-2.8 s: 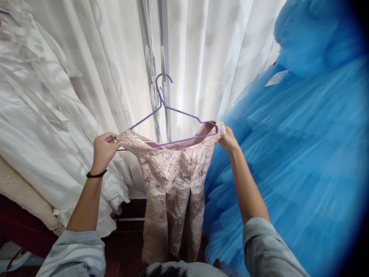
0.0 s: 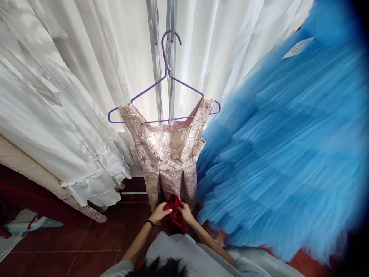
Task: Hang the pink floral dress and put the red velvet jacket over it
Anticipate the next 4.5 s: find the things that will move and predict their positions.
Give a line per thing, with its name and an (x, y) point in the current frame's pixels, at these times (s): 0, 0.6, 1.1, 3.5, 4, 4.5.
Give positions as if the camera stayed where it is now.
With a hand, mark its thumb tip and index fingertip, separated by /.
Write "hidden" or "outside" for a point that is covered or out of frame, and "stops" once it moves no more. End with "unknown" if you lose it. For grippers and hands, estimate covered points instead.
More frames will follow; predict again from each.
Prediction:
red velvet jacket: (175, 213) (174, 191) (162, 192) hidden (199, 164) (164, 118)
left hand: (176, 207)/(170, 208) (134, 171)/(131, 172) (132, 173)/(132, 172) unknown
right hand: (176, 201)/(178, 205) (221, 166)/(217, 170) (199, 180)/(193, 174) unknown

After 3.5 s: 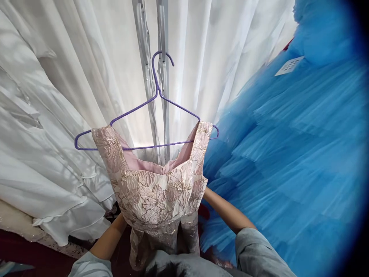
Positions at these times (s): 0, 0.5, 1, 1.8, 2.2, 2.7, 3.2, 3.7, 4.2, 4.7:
red velvet jacket: hidden (199, 185) (159, 137) (158, 128) (167, 133) (163, 166) (161, 163) (164, 156) (163, 161) (164, 165)

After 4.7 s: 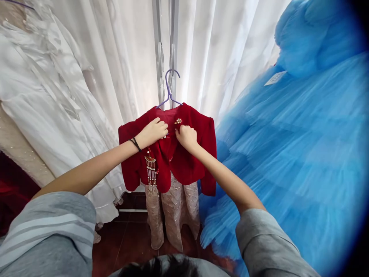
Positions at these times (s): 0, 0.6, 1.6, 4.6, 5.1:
red velvet jacket: (170, 152) (177, 147) (172, 147) hidden hidden
left hand: (165, 134)/(164, 135) (173, 127)/(177, 120) (136, 126)/(143, 131) unknown
right hand: (178, 130)/(181, 133) (158, 171)/(153, 159) (199, 167)/(205, 159) unknown

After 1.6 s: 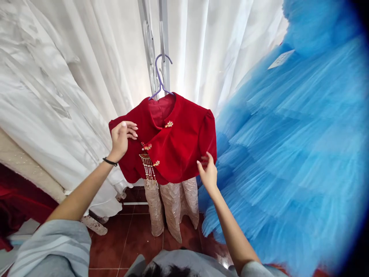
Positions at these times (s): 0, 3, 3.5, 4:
red velvet jacket: (167, 142) hidden hidden (172, 239)

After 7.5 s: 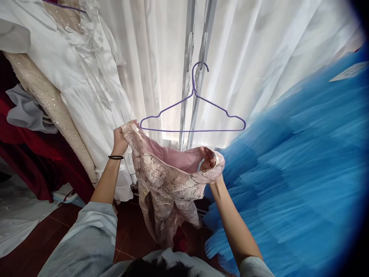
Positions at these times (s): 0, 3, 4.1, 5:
pink floral dress: (169, 191) (184, 156) stops
red velvet jacket: (182, 240) (180, 228) (163, 201) (138, 194)
left hand: (138, 129)/(135, 122) (177, 236)/(169, 230) (181, 184)/(183, 164) (132, 162)/(126, 168)

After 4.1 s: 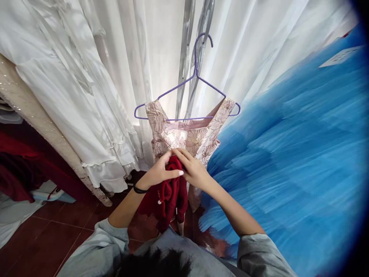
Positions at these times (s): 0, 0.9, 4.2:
red velvet jacket: (172, 192) (145, 188) (173, 126)
left hand: (185, 172)/(183, 152) (129, 154)/(122, 160) (174, 94)/(168, 98)
right hand: (180, 167)/(170, 148) (160, 179)/(155, 175) unknown

